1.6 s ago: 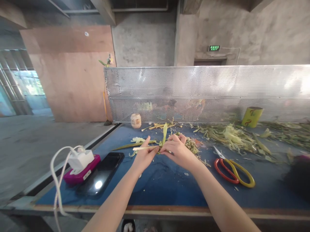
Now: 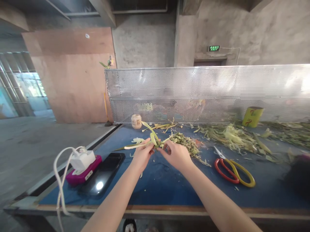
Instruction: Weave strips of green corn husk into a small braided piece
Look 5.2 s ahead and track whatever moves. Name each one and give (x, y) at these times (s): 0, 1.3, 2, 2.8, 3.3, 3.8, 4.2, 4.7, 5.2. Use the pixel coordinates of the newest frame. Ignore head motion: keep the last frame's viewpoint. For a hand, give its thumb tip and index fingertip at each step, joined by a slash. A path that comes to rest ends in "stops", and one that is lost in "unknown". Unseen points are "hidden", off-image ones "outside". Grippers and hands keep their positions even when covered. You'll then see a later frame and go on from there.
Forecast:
green corn husk strips braid: (157, 145) (156, 145) (155, 144) (161, 145) (163, 147) stops
left hand: (157, 142)/(158, 138) (155, 143)/(153, 136) (153, 141)/(151, 135) (161, 146)/(157, 136) (164, 148)/(162, 138) (158, 143)/(153, 134) (158, 144)/(147, 130) (154, 139)/(140, 128) (163, 147)/(149, 133)
right hand: (160, 148)/(165, 149) (158, 153)/(164, 159) (161, 153)/(164, 159) (165, 142)/(167, 147) (163, 144)/(166, 145) (159, 149)/(157, 147) (161, 146)/(159, 147) (162, 142)/(161, 148) (161, 145)/(162, 147)

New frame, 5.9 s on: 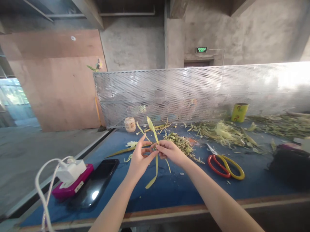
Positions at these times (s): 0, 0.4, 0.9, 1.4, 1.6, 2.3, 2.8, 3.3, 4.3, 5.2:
green corn husk strips braid: (156, 146) (155, 147) (154, 147) (154, 146) (156, 148) (157, 147) (160, 141) (164, 139) (166, 141) (169, 142)
left hand: (157, 150)/(146, 134) (157, 149)/(150, 134) (157, 149)/(149, 135) (155, 147)/(142, 133) (158, 151)/(144, 135) (157, 151)/(137, 138) (160, 139)/(145, 127) (160, 136)/(147, 126) (165, 145)/(149, 129) (171, 144)/(164, 131)
right hand: (155, 145)/(153, 150) (157, 144)/(156, 144) (156, 145)/(155, 142) (161, 144)/(158, 141) (156, 149)/(150, 146) (155, 148)/(154, 149) (158, 144)/(157, 145) (162, 141)/(165, 144) (166, 135)/(162, 141) (167, 138)/(167, 139)

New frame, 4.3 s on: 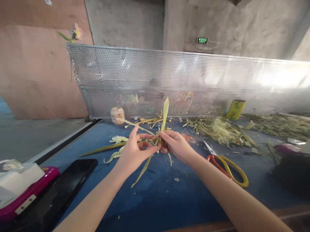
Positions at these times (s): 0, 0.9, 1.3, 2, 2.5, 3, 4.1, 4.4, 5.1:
green corn husk strips braid: (159, 140) (162, 142) (156, 142) (153, 141) (157, 142) (157, 140) (155, 139) (152, 141) (152, 140)
left hand: (158, 145)/(137, 123) (166, 144)/(157, 126) (161, 146)/(156, 128) (151, 136)/(137, 124) (155, 139)/(138, 119) (151, 134)/(135, 119) (158, 142)/(142, 119) (153, 141)/(140, 125) (150, 139)/(136, 130)
right hand: (159, 132)/(153, 140) (161, 137)/(160, 138) (158, 136)/(153, 138) (159, 137)/(150, 138) (155, 141)/(156, 144) (156, 140)/(156, 148) (160, 141)/(161, 132) (157, 152)/(151, 147) (156, 145)/(155, 146)

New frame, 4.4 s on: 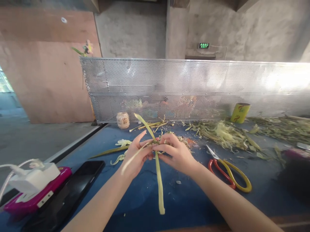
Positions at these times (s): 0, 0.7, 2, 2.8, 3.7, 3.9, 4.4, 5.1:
left hand: (157, 144)/(145, 130) (154, 142)/(141, 134) (155, 145)/(137, 132) (155, 147)/(150, 139) (159, 149)/(142, 134) (158, 148)/(140, 134) (161, 152)/(143, 133) (159, 148)/(145, 134)
right hand: (160, 154)/(154, 150) (160, 148)/(158, 149) (163, 151)/(157, 148) (165, 150)/(157, 144) (161, 153)/(159, 148) (161, 152)/(165, 153) (162, 148)/(162, 153) (160, 150)/(161, 147)

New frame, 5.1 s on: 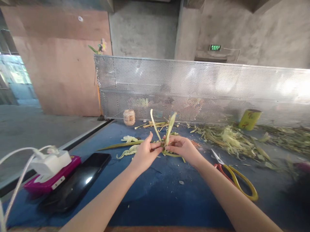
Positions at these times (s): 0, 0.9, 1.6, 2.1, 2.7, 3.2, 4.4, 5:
left hand: (164, 146)/(151, 132) (167, 145)/(152, 132) (170, 152)/(169, 142) (169, 148)/(169, 140) (166, 146)/(158, 134) (168, 149)/(161, 133) (164, 145)/(161, 134) (162, 141)/(159, 131)
right hand: (165, 149)/(167, 146) (168, 140)/(175, 137) (167, 148)/(166, 149) (173, 139)/(167, 133) (175, 153)/(184, 161) (174, 154)/(181, 161) (163, 155)/(166, 144) (158, 153)/(158, 142)

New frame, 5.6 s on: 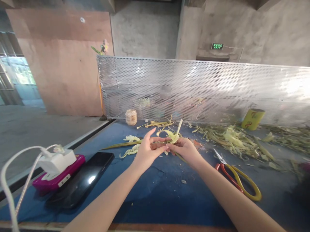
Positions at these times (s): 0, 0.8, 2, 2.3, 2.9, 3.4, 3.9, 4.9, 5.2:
green corn husk strips braid: (170, 142) (181, 136) (171, 141) (168, 142) (166, 142) (168, 146) (168, 145) (162, 142) (166, 143)
left hand: (168, 146)/(156, 128) (167, 148)/(152, 130) (161, 135)/(154, 124) (169, 141)/(157, 125) (168, 142)/(152, 125) (172, 145)/(170, 136) (173, 147)/(163, 131) (166, 140)/(160, 130) (166, 141)/(153, 125)
right hand: (166, 145)/(165, 145) (178, 133)/(178, 134) (170, 140)/(163, 140) (171, 140)/(162, 133) (172, 147)/(168, 132) (171, 143)/(170, 145) (173, 141)/(172, 143) (172, 151)/(163, 139) (166, 150)/(161, 148)

